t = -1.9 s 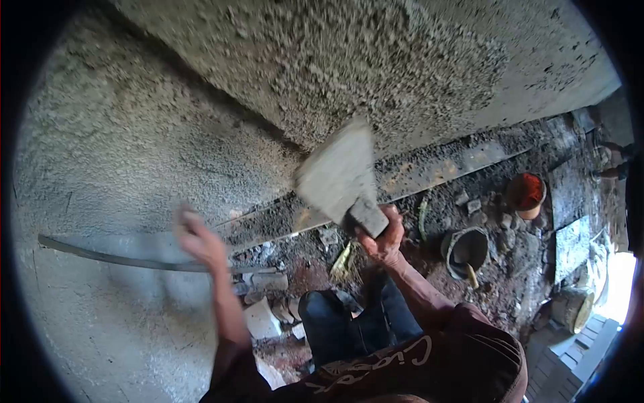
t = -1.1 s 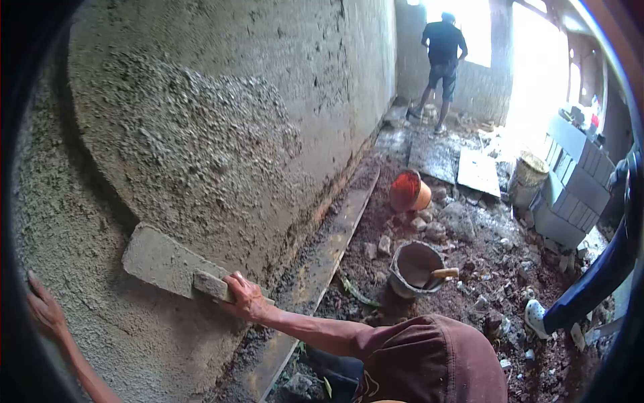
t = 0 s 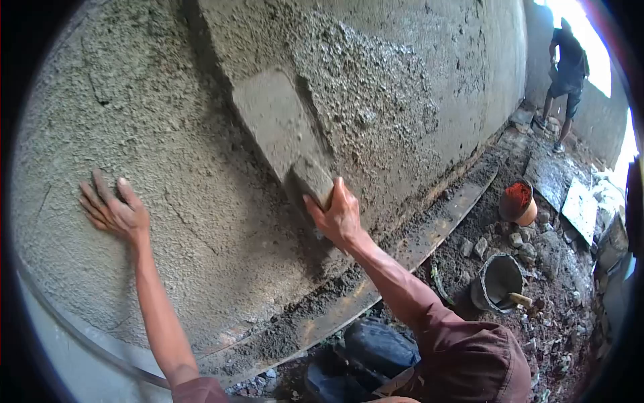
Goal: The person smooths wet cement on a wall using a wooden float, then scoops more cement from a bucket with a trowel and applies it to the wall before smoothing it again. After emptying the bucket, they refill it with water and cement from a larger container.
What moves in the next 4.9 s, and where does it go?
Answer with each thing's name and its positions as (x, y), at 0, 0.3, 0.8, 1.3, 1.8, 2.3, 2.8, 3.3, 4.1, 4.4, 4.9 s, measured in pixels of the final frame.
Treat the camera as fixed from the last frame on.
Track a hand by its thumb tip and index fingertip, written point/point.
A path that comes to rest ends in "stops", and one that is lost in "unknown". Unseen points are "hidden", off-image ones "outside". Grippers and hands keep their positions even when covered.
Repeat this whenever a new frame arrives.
wooden plastering float: (292, 146) (284, 94) (297, 98) (326, 102) (343, 125) (364, 124) (375, 123) (395, 106) (421, 131) (439, 113) (442, 138)
right hand: (307, 190)/(332, 161) (297, 145)/(326, 118) (313, 138)/(337, 122) (337, 142)/(363, 122) (352, 160)/(375, 143) (368, 155)/(393, 137) (382, 150)/(398, 140) (400, 131)/(413, 127) (422, 150)/(432, 139) (443, 105)/(447, 102) (441, 136)/(446, 131)

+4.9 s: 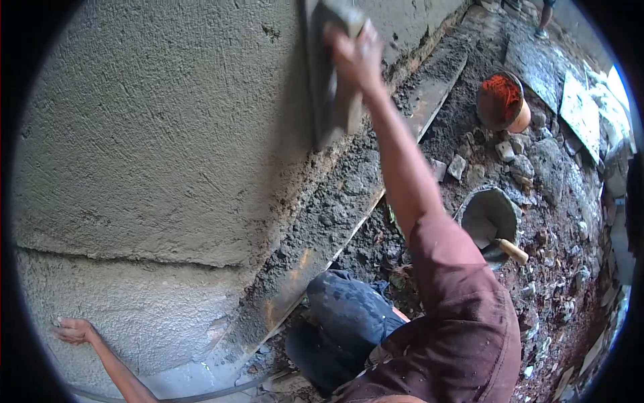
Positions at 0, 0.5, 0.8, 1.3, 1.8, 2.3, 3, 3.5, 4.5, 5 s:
wooden plastering float: (332, 40) (330, 43) (301, 11) (265, 70) (170, 191) (106, 149) (36, 161) hidden outside outside
right hand: (327, 40)/(338, 26) (332, 58)/(354, 49) outside (246, 1)/outside (140, 195)/(161, 140) (121, 191)/(125, 151) (53, 195)/(72, 128) (32, 196)/(36, 131) (182, 11)/outside outside

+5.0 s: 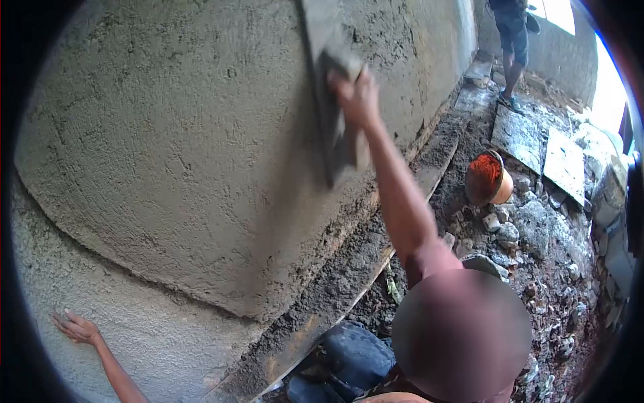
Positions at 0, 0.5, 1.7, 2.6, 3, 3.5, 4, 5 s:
wooden plastering float: (334, 65) (352, 73) (295, 193) (257, 367) (277, 360) stops
metal trowel with wooden handle: (493, 302) (493, 302) (493, 302) (493, 302) (493, 302) (480, 304) (488, 281) (516, 285)
left hand: (64, 307)/(51, 306) (64, 305)/(51, 305) (63, 305)/(52, 307) (65, 310)/(53, 314) (67, 309)/(54, 314) (73, 332)/(59, 334) (294, 282)/(290, 246) (455, 359)/(428, 359)
right hand: (334, 75)/(347, 73) (347, 86)/(363, 77) (280, 205)/(292, 190) (251, 369)/(254, 362) (465, 268)/(467, 263) (487, 305)/(497, 302) (494, 295)/(495, 293) (530, 302)/(528, 292)

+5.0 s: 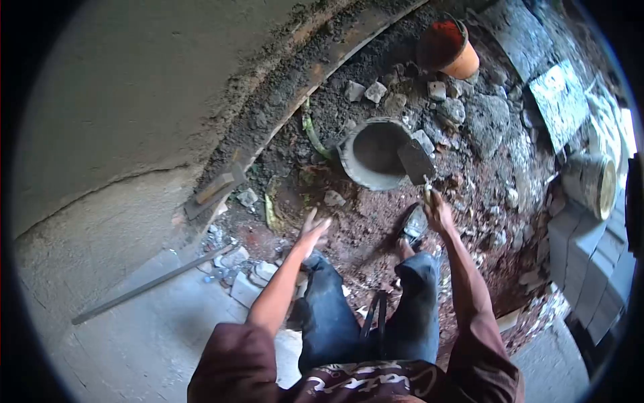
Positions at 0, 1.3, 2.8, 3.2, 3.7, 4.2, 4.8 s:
gray cement bucket: (377, 153) (273, 178) (262, 167) (269, 178) (249, 231) (227, 287) (335, 299)
metal trowel with wooden handle: (423, 173) (341, 27) (260, 145) (268, 166) (261, 237) (220, 286) (346, 296)
left hand: (328, 219)/(314, 207) (277, 201)/(280, 202) (263, 173)/(267, 176) (276, 195)/(273, 192) (253, 255)/(245, 244) (232, 302)/(226, 288) (306, 316)/(295, 295)
right hand: (425, 201)/(430, 189) (356, 40)/(361, 37) (283, 124)/(273, 128) (291, 156)/(288, 153) (282, 231)/(278, 221) (240, 294)/(240, 281) (374, 307)/(378, 297)

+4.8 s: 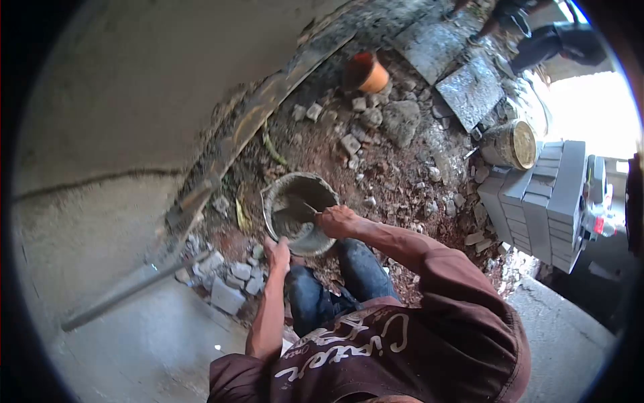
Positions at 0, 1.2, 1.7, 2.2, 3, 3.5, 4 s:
gray cement bucket: (301, 213) (409, 105) (475, 104) (486, 116) (499, 111) (503, 107) (491, 103)
metal trowel with wooden handle: (307, 210) (418, 121) (479, 117) (489, 127) (503, 118) (507, 112) (497, 112)
small plastic water scoop: hidden hidden (511, 131) (496, 146) (532, 133) (533, 120) hidden
left hand: (284, 238)/(275, 229) (396, 110)/(387, 100) (482, 104)/(470, 94) (493, 115)/(485, 109) (497, 110)/(492, 105) (500, 108)/(494, 102) (486, 110)/(479, 107)
right hand: (325, 215)/(327, 211) (515, 188)/(512, 191) (517, 145)/(515, 147) (496, 148)/(495, 149) (531, 140)/(533, 139) (534, 127)/(535, 127) (517, 111)/(517, 110)

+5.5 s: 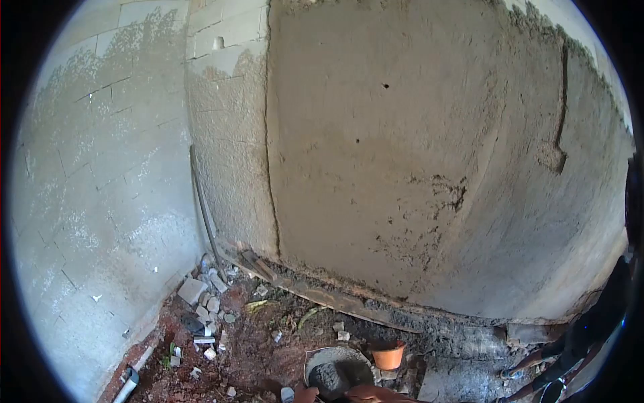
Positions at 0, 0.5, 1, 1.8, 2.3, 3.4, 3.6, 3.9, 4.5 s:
gray cement bucket: (338, 373) (297, 341) (276, 320) (301, 277) (289, 270) (299, 301) (303, 306) (306, 306) (302, 271)
metal trowel with wooden handle: (343, 383) (294, 336) (282, 328) (305, 261) (304, 289) (307, 293) (313, 319) (299, 311) (303, 279)
left hand: (317, 380)/(315, 374) (277, 345)/(276, 337) (257, 330)/(258, 326) (284, 283)/(283, 279) (273, 270)/(278, 267) (282, 296)/(288, 293) (286, 300)/(292, 296) (286, 299)/(289, 298) (289, 263)/(293, 263)
right hand: (354, 390)/(356, 394) (309, 344)/(311, 341) (286, 335)/(290, 339) (320, 272)/(319, 272) (311, 293)/(314, 295) (307, 304)/(309, 306) (309, 327)/(312, 333) (301, 319)/(303, 324) (304, 283)/(308, 288)

